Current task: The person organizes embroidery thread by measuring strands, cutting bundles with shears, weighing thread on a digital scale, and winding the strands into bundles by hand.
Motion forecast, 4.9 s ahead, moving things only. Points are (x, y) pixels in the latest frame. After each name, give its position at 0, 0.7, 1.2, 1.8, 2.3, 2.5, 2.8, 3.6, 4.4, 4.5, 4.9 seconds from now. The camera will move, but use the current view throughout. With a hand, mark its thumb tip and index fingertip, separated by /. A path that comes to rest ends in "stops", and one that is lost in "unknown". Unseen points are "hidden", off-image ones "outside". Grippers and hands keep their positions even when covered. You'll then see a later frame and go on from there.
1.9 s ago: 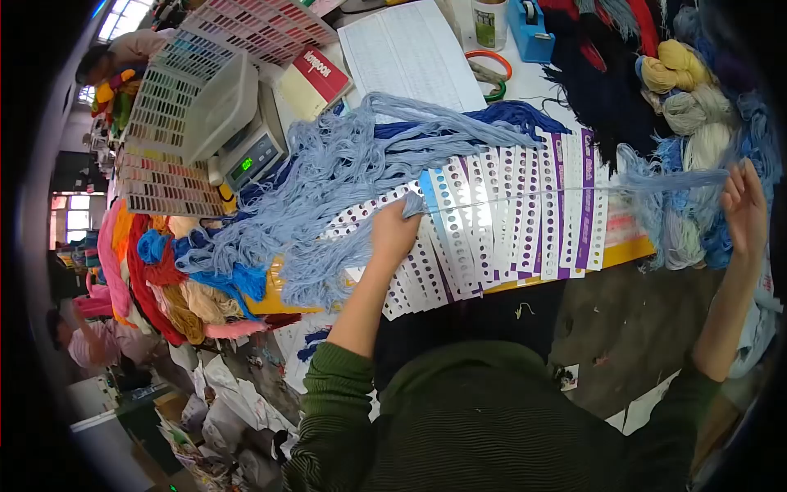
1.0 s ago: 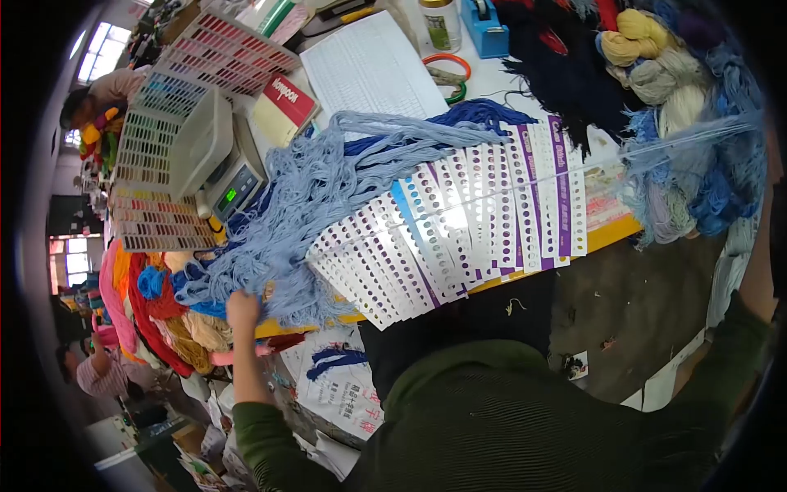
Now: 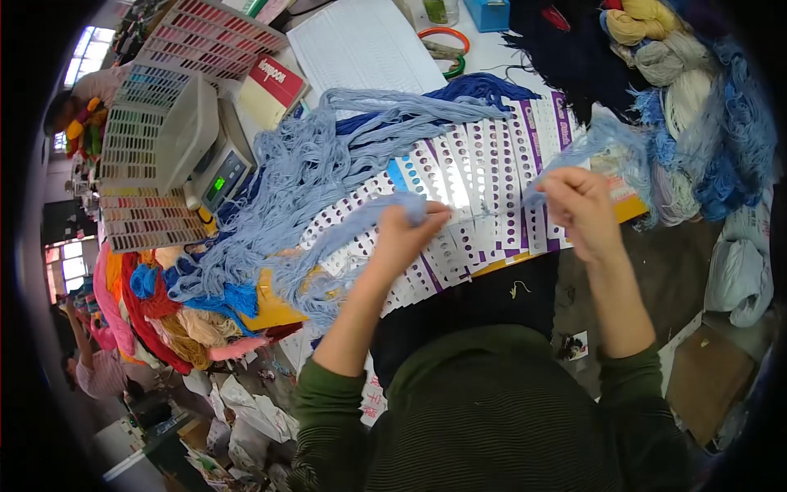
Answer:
light blue thread skein: (338, 244) (381, 243) (378, 247) (371, 256) (362, 262) (357, 265) (339, 266) (332, 215) (450, 141) (453, 140) (494, 146)
bunch of light blue strands: (590, 148) (589, 142) (583, 146) (576, 150) (576, 154) (577, 155) (581, 160) (683, 98) (602, 119) (602, 119) (595, 121)
left hand: (446, 216)/(444, 215) (482, 215)/(472, 215) (478, 226)/(473, 228) (472, 236)/(466, 236) (471, 242)/(466, 240) (433, 235)/(439, 237) (257, 247)/(265, 243) (327, 142)/(333, 139) (534, 114)/(534, 124) (539, 112)/(540, 121) (519, 101)/(516, 111)
right hand: (550, 184)/(541, 190) (519, 212)/(513, 216) (494, 231)/(490, 232) (488, 241)/(484, 242) (487, 245)/(481, 245) (490, 245)/(485, 245) (594, 190)/(589, 191) (611, 71)/(611, 71) (542, 132)/(546, 116) (544, 135)/(545, 116) (551, 127)/(551, 113)

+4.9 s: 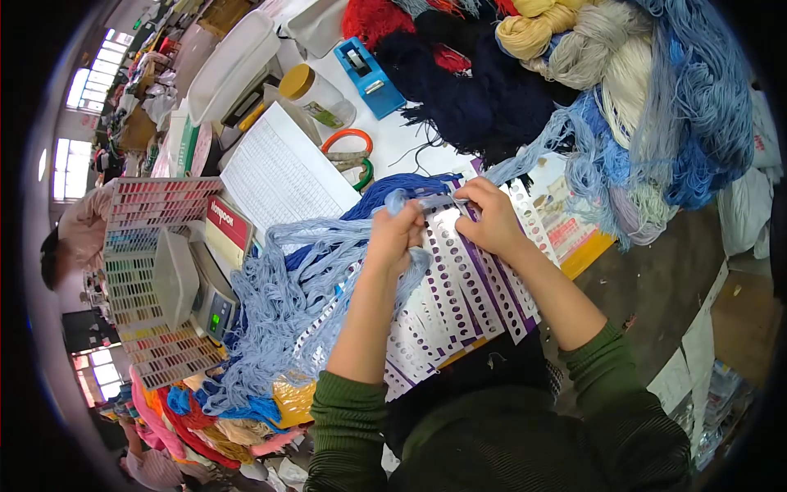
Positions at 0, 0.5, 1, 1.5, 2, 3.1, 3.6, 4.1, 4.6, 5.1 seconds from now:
light blue thread skein: (406, 264) (412, 274) (426, 268) (329, 312) (385, 283) (274, 473) (321, 458) stops
bunch of light blue strands: (535, 154) (523, 163) (501, 166) (342, 230) (366, 226) (313, 264) (313, 264) hidden hidden hidden
left hand: (421, 203)/(420, 216) (413, 210)/(423, 194) (446, 207)/(451, 210) (250, 249)/(256, 242) (405, 220)/(401, 231) (279, 463)/(287, 451) (307, 451)/(327, 438) (318, 457)/(323, 449) (308, 452)/(321, 441) (316, 454)/(316, 446)
right hand: (463, 216)/(461, 199) (465, 206)/(463, 195) (452, 211)/(449, 208) (456, 209)/(448, 201) (449, 215)/(444, 194) (400, 306)/(389, 289) (332, 452)/(332, 455) (330, 460)/(333, 461) (327, 456)/(330, 456) (324, 457)/(323, 452)

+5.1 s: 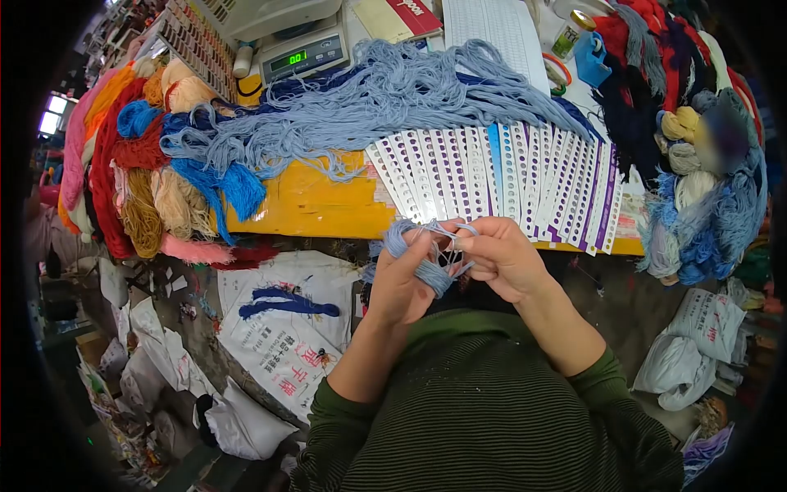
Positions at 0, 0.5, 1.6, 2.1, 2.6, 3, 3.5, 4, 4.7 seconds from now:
light blue thread skein: (421, 252) (416, 251) (427, 253) (438, 260) stops
left hand: (427, 237)/(441, 224) (435, 241)/(447, 230) (439, 238)/(447, 235) (404, 231)/(453, 225) (438, 238)/(461, 221) (413, 238)/(458, 223) (435, 251)/(467, 232) (419, 246)/(458, 232) (438, 246)/(450, 238)
right hand: (465, 239)/(447, 237) (453, 249)/(443, 251) (467, 244)/(452, 247) (481, 235)/(470, 242) (449, 255)/(449, 259) (468, 248)/(458, 246) (457, 259)/(451, 268) (476, 254)/(458, 252) (469, 260)/(455, 255)

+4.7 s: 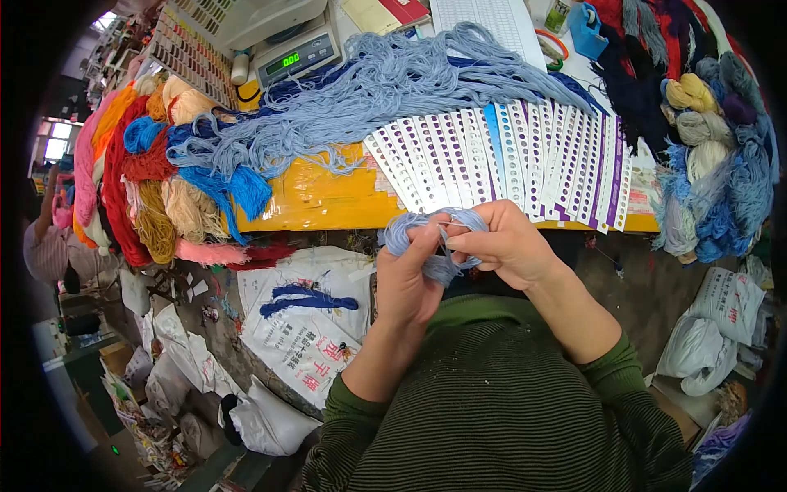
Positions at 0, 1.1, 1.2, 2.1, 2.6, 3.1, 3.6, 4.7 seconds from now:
light blue thread skein: (430, 242) (442, 245) (444, 244) (481, 199) (441, 140) (487, 82) (227, 247) (550, 124)
bunch of light blue strands: hidden hidden hidden (645, 183) (663, 113) (670, 109) (700, 160) (675, 141)
left hand: (426, 227)/(440, 219) (420, 222)/(466, 207) (419, 221)/(465, 204) (320, 163)/(315, 180) (158, 244)/(158, 252) (153, 181)/(156, 197) (115, 296)/(118, 298) (600, 127)/(593, 129)
right hand: (457, 240)/(444, 235) (453, 243)/(451, 245) (455, 243)/(452, 245) (687, 192)/(685, 189) unknown

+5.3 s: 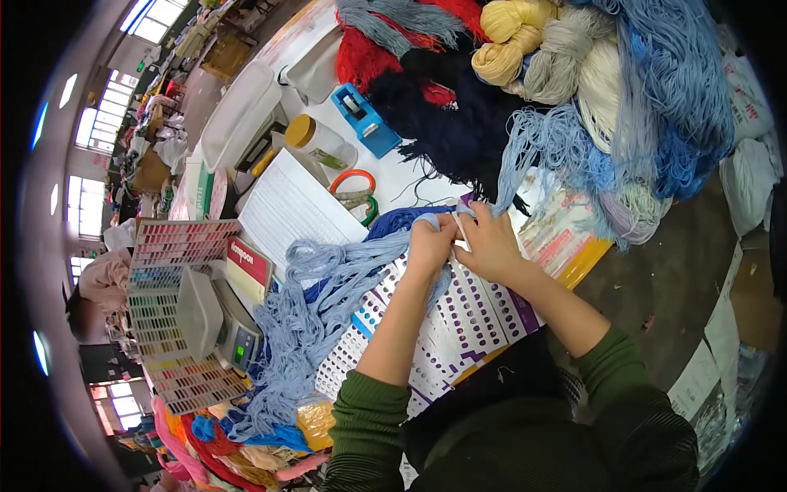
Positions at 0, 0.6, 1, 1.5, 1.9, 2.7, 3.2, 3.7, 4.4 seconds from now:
light blue thread skein: (437, 271) (425, 283) (430, 287) (439, 281) (436, 288) (395, 280) (359, 330) (338, 471) outside
bunch of light blue strands: (541, 148) (532, 157) (536, 165) (535, 169) (511, 175) (380, 253) (362, 256) (307, 340) hidden
purple and white punched thread card: (498, 277) (495, 284) (499, 271) (501, 266) (507, 274) (494, 272) (494, 282) (457, 385) (457, 385)
left hand: (456, 224)/(460, 229) (432, 225)/(433, 235) (412, 233)/(419, 222) (442, 219)/(452, 214) (425, 222)/(431, 227) (444, 226)/(448, 233) (271, 272)/(281, 271) (347, 489)/(361, 482) outside
right hand: (464, 242)/(465, 218) (467, 233)/(465, 215) (472, 220)/(471, 208) (479, 208)/(470, 201) (464, 220)/(465, 213) (465, 214)/(457, 206) (457, 230)/(449, 209) (356, 471)/(309, 454) outside

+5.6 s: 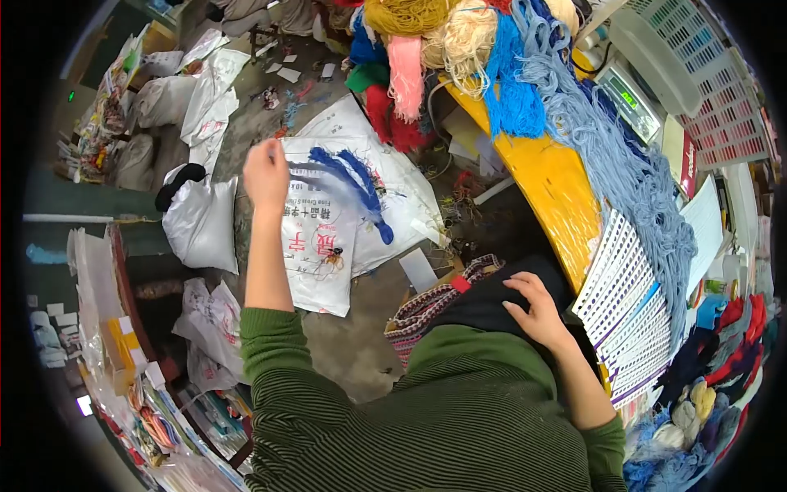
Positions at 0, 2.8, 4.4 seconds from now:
light blue thread skein: (338, 182) hidden (354, 213)
left hand: (277, 144)/(275, 142) (571, 244)/(572, 244) (423, 233)/(423, 228)

